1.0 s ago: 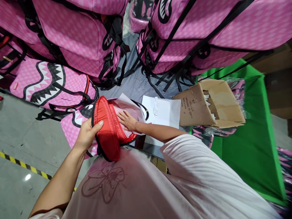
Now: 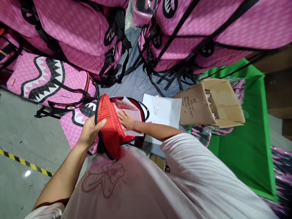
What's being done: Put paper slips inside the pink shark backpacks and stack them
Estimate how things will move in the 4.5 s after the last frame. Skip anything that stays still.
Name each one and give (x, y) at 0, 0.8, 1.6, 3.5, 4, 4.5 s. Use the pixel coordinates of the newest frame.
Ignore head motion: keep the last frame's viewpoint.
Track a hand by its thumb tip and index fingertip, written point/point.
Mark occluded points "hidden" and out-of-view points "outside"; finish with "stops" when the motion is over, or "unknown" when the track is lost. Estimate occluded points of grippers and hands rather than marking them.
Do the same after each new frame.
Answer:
pink shark backpack: (102, 127) (114, 124) (113, 127) (111, 124) stops
left hand: (108, 121)/(108, 116) (99, 117)/(96, 108) (129, 131)/(132, 122) (134, 128)/(134, 124) (126, 116)/(127, 108) (127, 119)/(127, 108)
right hand: (123, 131)/(115, 120) (144, 118)/(140, 115) (140, 111)/(138, 109) (135, 118)/(133, 111) (128, 115)/(128, 107) (132, 114)/(135, 107)

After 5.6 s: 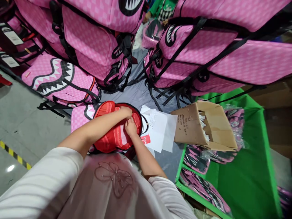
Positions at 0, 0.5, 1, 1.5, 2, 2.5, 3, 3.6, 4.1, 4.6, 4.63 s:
pink shark backpack: (107, 128) (107, 130) (110, 131) (106, 133) (104, 132) (103, 133) (104, 127) (100, 128) (106, 125) (101, 128) (101, 130)
left hand: (131, 119)/(130, 113) (105, 112)/(100, 101) (107, 109)/(104, 107) (117, 106)/(119, 102) (88, 128)/(85, 117) (88, 130)/(86, 119) unknown
right hand: (126, 122)/(128, 116) (117, 141)/(114, 140) (110, 147)/(108, 146) (142, 149)/(142, 145) (121, 141)/(123, 140) (139, 141)/(140, 140) (123, 150)/(122, 150) (115, 147)/(115, 150) (122, 148)/(125, 146) (149, 149)/(143, 143) (144, 157)/(138, 149)

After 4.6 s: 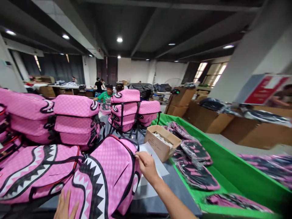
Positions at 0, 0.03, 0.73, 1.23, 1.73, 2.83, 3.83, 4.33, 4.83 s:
pink shark backpack: (105, 176) (106, 176) (103, 186) (106, 183) (111, 171) (114, 168) (117, 165) (115, 163) (110, 161)
left hand: (76, 197)/(70, 185) (76, 197)/(70, 185) (111, 180)/(98, 160) (85, 167)/(91, 163) (103, 151)/(101, 154) (117, 138)/(114, 138) (118, 133)/(116, 132) (108, 130)/(103, 125) (106, 149)/(111, 134)
right hand: (138, 156)/(134, 158) (136, 156)/(132, 156) (102, 163)/(102, 164) (110, 137)/(113, 139) (119, 144)/(121, 146) (120, 135)/(121, 138) (124, 133)/(123, 135) (127, 140)/(126, 143) (122, 148)/(121, 153)

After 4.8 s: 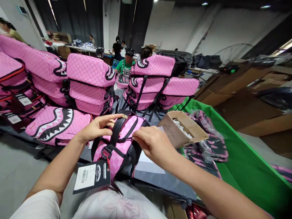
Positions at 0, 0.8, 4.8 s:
pink shark backpack: (119, 146) (123, 142) (180, 74)
left hand: (116, 134)/(124, 115) (122, 136)/(123, 126) (104, 148)/(100, 145)
right hand: (135, 135)/(133, 139) (119, 146)/(123, 153) unknown

